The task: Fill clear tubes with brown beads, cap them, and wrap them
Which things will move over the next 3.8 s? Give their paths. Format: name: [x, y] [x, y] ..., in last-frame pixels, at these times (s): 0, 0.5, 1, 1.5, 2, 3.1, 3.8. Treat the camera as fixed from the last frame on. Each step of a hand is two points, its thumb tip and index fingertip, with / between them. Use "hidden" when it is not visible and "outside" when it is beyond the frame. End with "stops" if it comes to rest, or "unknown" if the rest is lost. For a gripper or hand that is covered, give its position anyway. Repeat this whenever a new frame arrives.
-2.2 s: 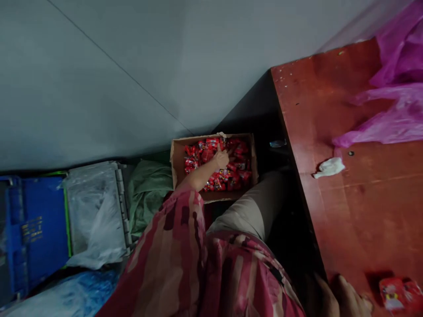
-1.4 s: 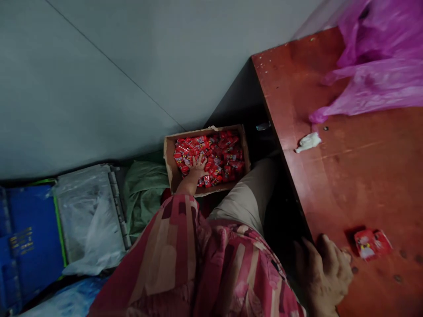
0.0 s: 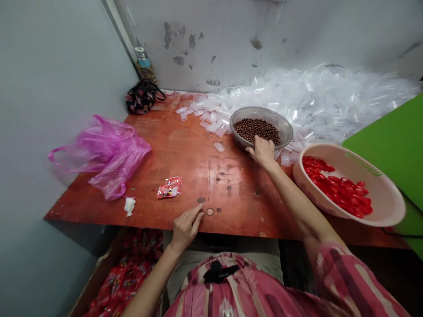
bowl of brown beads: [261, 130] [249, 138] [230, 169] [223, 174] [224, 184] [230, 184] [230, 184]
pink plastic basket of red caps: [349, 185] [349, 185] [349, 185] [362, 185] [341, 199] stops
clear plastic tube: [285, 184] [285, 184] [285, 184] [285, 184] [287, 175] [223, 183] hidden
left hand: [200, 215]/[203, 206] [203, 206]/[203, 199] [170, 194]/[178, 181] [198, 190]/[194, 181] [192, 201]/[190, 190] [213, 192]/[209, 172] [205, 182]/[200, 168]
right hand: [246, 145]/[254, 137] [235, 158]/[235, 159] [199, 204]/[198, 199] [306, 181]/[307, 176] [285, 179]/[286, 173] [226, 196]/[216, 180] [219, 200]/[214, 200]

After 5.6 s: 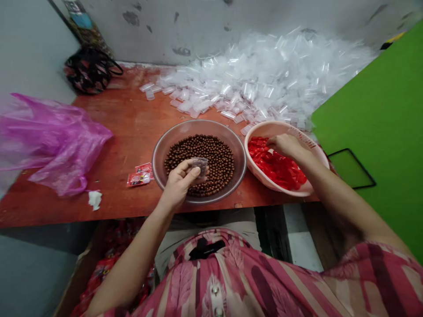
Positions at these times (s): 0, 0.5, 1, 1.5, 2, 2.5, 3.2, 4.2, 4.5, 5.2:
pink plastic basket of red caps: [286, 158] [286, 158] [286, 158] [286, 158] [286, 158] [286, 158] [286, 158] [287, 158] [305, 135] [255, 80]
clear plastic tube: [200, 166] [200, 168] [199, 169] [205, 169] [202, 174] [196, 172] [193, 168] [140, 149] [146, 154] [141, 153]
red plastic cap: hidden hidden [271, 153] [223, 149] [205, 165] [202, 162] [196, 154] [144, 142] [151, 149] [148, 147]
left hand: [201, 167]/[202, 161] [201, 170]/[202, 162] [200, 172]/[202, 163] [203, 173]/[207, 162] [203, 175]/[209, 169] [196, 169]/[206, 163] [191, 164]/[196, 160] [140, 147]/[140, 144] [146, 151]/[146, 148] [171, 144]/[173, 133]

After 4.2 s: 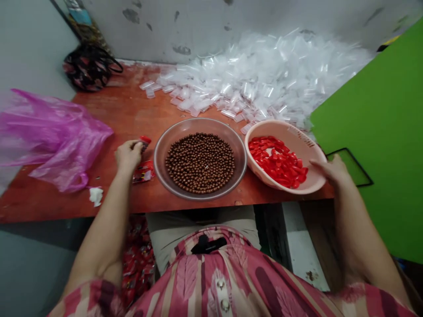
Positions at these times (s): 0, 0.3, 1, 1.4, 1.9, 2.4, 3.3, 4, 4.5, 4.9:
pink plastic basket of red caps: [286, 157] [304, 134] [257, 79] [250, 72] [260, 80] [310, 170] stops
red plastic cap: [145, 140] [152, 147] [149, 145] stops
clear plastic tube: hidden hidden hidden hidden hidden hidden hidden [228, 140] [212, 157] [200, 169]
clear plastic tube: hidden hidden hidden hidden hidden hidden hidden [221, 137] [201, 144] [199, 147]
left hand: [141, 145]/[141, 141] [147, 148]/[147, 146] [172, 141]/[175, 131] [177, 144]/[180, 134] [179, 145]/[182, 138] [211, 190]/[221, 161] [221, 160]/[224, 145] [216, 130]/[217, 131] [197, 142]/[196, 134] [178, 153]/[182, 140]
right hand: [308, 159]/[328, 154] [324, 141]/[332, 142] [296, 84]/[298, 70] [289, 81]/[289, 72] [293, 88]/[301, 87] [335, 173]/[327, 171] unknown

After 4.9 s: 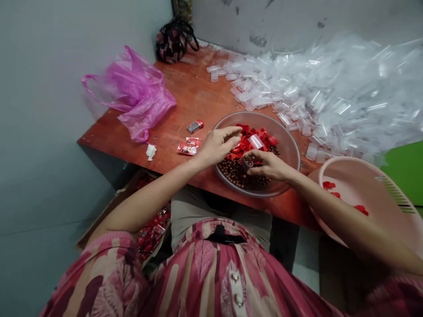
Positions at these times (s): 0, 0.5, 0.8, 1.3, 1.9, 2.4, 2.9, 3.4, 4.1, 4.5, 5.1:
clear plastic tube: [247, 163] [260, 157] [257, 155] [242, 141] [243, 145] [248, 151] [248, 153] [248, 159] [243, 155] [243, 154] [241, 145]
red plastic cap: hidden hidden hidden hidden [253, 152] [258, 145] [255, 151] [255, 158] [249, 154] [248, 154] [247, 142]
left hand: [239, 140]/[245, 129] [255, 161]/[260, 153] [255, 158]/[255, 151] [244, 139]/[245, 139] [248, 146]/[248, 146] [249, 154]/[254, 152] [247, 156]/[253, 153] [247, 161]/[253, 158] [243, 156]/[249, 153] [243, 157]/[249, 153] [241, 147]/[246, 145]
right hand: [247, 172]/[241, 160] [257, 166]/[254, 143] [263, 158]/[262, 150] [251, 163]/[248, 160] [251, 153]/[250, 144] [260, 153]/[257, 143] [259, 156]/[254, 150] [259, 165]/[255, 157] [253, 158]/[247, 150] [254, 159]/[246, 151] [247, 150]/[246, 143]

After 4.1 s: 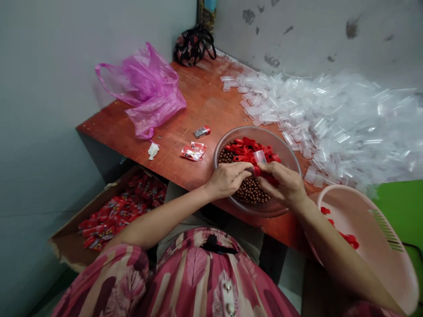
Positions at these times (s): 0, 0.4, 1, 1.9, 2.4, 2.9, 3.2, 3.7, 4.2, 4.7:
clear plastic tube: [251, 171] [252, 171] [250, 160] [256, 163] [251, 162] [218, 141] [204, 131] [207, 143] stops
red plastic cap: [257, 171] [257, 172] [257, 159] [263, 162] [259, 160] [224, 139] [209, 130] [214, 141] stops
clear plastic tube: [260, 158] [260, 158] hidden hidden hidden [261, 157] [262, 156] [261, 163] [259, 174] [260, 176]
left hand: [250, 172]/[256, 169] [250, 173]/[256, 169] [249, 162]/[254, 161] [257, 164]/[260, 159] [253, 162]/[258, 157] unknown
right hand: [260, 175]/[256, 167] [261, 177]/[255, 168] [256, 167]/[255, 160] [284, 162]/[275, 156] [262, 154]/[249, 156] [262, 160]/[267, 154] [262, 164]/[263, 155] [239, 185]/[236, 178] [257, 182]/[255, 167] [262, 182]/[263, 173]

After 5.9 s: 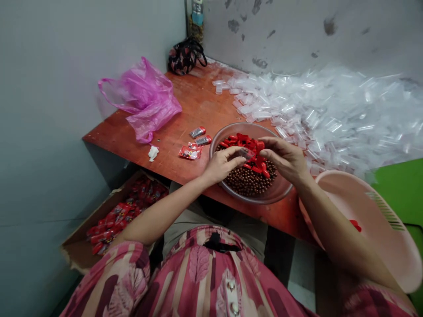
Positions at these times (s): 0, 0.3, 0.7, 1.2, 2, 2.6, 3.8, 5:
clear plastic tube: [243, 155] [244, 158] [243, 163] [241, 163] [245, 154] [248, 162] [202, 129] [204, 132]
red plastic cap: [260, 147] [251, 156] [249, 162] [247, 162] [254, 152] [255, 160] [207, 131] [211, 133]
clear plastic tube: hidden hidden hidden hidden hidden hidden [309, 159] [251, 143]
left hand: [246, 159]/[249, 152] [246, 163]/[252, 156] [245, 167]/[251, 162] [245, 165]/[251, 161] [248, 156]/[251, 147] [249, 165]/[256, 160] [213, 117]/[207, 123] [246, 148]/[245, 149]
right hand: [259, 152]/[255, 141] [254, 160]/[249, 154] [252, 166]/[249, 163] [250, 167]/[247, 160] [269, 162]/[267, 151] [255, 155]/[245, 154] [301, 161]/[309, 162] [253, 154]/[251, 134]

